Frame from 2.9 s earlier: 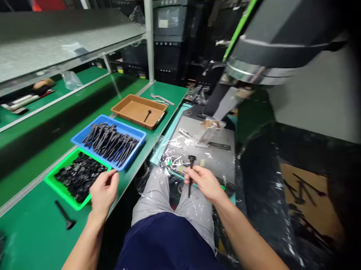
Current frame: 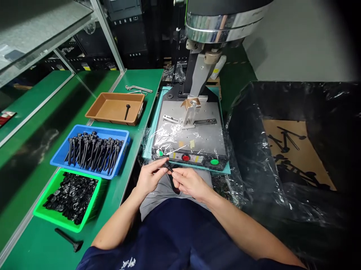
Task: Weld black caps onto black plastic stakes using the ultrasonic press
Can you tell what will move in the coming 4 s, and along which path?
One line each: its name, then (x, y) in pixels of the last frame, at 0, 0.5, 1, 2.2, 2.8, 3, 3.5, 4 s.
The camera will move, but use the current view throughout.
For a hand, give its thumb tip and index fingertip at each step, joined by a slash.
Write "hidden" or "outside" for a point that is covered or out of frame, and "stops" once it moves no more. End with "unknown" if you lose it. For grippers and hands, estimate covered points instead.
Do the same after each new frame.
black plastic stake: (171, 173) (179, 161) (186, 146) (191, 108) stops
clear plastic film sheet: (183, 150) (183, 150) (183, 150) (182, 150) (183, 152) (183, 154) (182, 157) (190, 131)
small black cap: (168, 164) (176, 154) (186, 139) (193, 101) stops
left hand: (167, 169)/(168, 158) (180, 164)/(175, 146) (188, 145)/(188, 143) (176, 140)/(176, 137) (168, 144)/(169, 142) (157, 140)/(158, 138) (160, 128)/(159, 127) (159, 100)/(151, 98)
right hand: (172, 171)/(176, 182) (178, 163)/(175, 167) (191, 150)/(188, 143) (194, 101)/(192, 102) (201, 100)/(197, 99) (211, 114)/(206, 112) (212, 130)/(212, 132) (226, 97)/(226, 95)

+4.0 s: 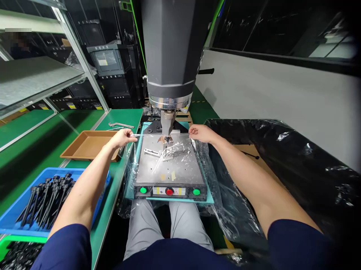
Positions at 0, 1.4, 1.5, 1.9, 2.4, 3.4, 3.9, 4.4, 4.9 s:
left hand: (138, 140)/(131, 138) (141, 134)/(139, 136) (141, 135)/(139, 137) (140, 138)/(139, 139) (139, 140)/(138, 140) (144, 164)/(145, 161) (148, 197)/(147, 201) (143, 190)/(144, 195) (143, 193)/(143, 199)
right hand: (190, 136)/(190, 134) (183, 129)/(181, 125) (183, 130)/(181, 126) (172, 161)/(170, 146) (171, 167)/(166, 154) (184, 207)/(180, 204) (195, 197)/(193, 204) (196, 193)/(194, 199) (196, 194)/(195, 201)

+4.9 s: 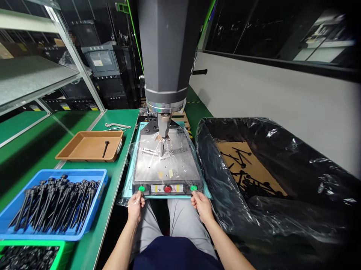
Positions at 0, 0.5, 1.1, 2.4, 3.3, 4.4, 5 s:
black plastic stake: (162, 146) (162, 146) (162, 146) (162, 146) (162, 142) (164, 180) (160, 182)
clear plastic film sheet: (166, 163) (166, 163) (165, 171) (166, 204) (157, 197) stops
small black cap: (164, 137) (164, 137) (164, 137) (164, 137) (163, 136) (168, 172) (161, 173)
left hand: (142, 192)/(142, 197) (139, 196)/(139, 195) (122, 198)/(122, 195) (128, 235)/(125, 234) (130, 242)/(130, 246) (160, 196)/(160, 194) (158, 198)/(161, 196)
right hand: (193, 190)/(193, 197) (194, 197)/(195, 189) (209, 192)/(206, 191) (202, 258)/(209, 263) (163, 136)/(164, 137) (170, 174)/(166, 171) (161, 180)/(159, 170)

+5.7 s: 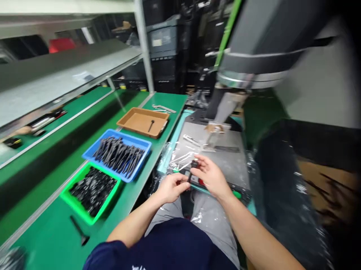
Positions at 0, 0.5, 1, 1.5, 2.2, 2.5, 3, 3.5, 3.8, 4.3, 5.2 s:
black plastic stake: (79, 230) (79, 230) (69, 235) (63, 239) (161, 199) (172, 196) (171, 196) (173, 190) (179, 185) (180, 186) (184, 186)
small black cap: hidden hidden hidden hidden hidden hidden hidden (162, 172) (174, 174) (176, 175) (180, 177)
left hand: (190, 185)/(190, 187) (127, 166)/(127, 164) (101, 185)/(101, 183) (81, 238)/(73, 248) (168, 199)/(169, 193) (106, 189)/(106, 189) (102, 191)/(100, 191) (161, 173)/(161, 168) (171, 171)/(173, 167) (174, 178)/(177, 170) (179, 182)/(180, 172)
right hand: (189, 169)/(192, 157) (205, 175)/(205, 167) (218, 188)/(218, 184) unknown

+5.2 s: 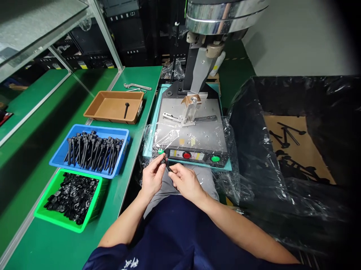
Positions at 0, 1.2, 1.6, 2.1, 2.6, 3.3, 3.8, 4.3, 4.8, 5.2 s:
black plastic stake: (169, 169) (188, 144) (199, 115) (190, 107) stops
small black cap: (165, 159) (191, 138) (208, 108) (194, 98) stops
left hand: (165, 165)/(165, 154) (190, 147)/(191, 145) (183, 145)/(182, 137) (172, 155)/(175, 153) (171, 158)/(173, 156) (147, 162)/(150, 159) (90, 186)/(87, 190) unknown
right hand: (170, 173)/(169, 172) (193, 144)/(191, 137) (207, 112)/(207, 107) (196, 100)/(195, 98) (194, 99)/(191, 101) (212, 122)/(212, 120) (275, 140)/(275, 139) (257, 121)/(252, 120) (211, 117)/(209, 117) (220, 104)/(220, 108)

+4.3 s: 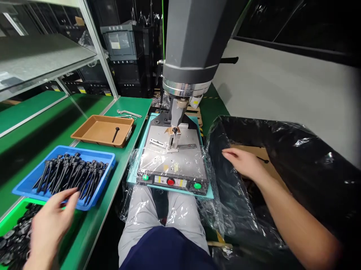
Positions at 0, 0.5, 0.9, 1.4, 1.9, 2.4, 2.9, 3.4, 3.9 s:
clear plastic film sheet: (168, 181) (170, 180) (170, 176) (170, 157) (171, 160) stops
right hand: (225, 154)/(222, 153) (192, 147)/(190, 146) (196, 138)/(197, 140) (193, 120)/(194, 123) (187, 123)/(187, 126) (184, 125)/(184, 127) (192, 122)/(189, 121) (172, 134)/(172, 129) (171, 135)/(170, 127)

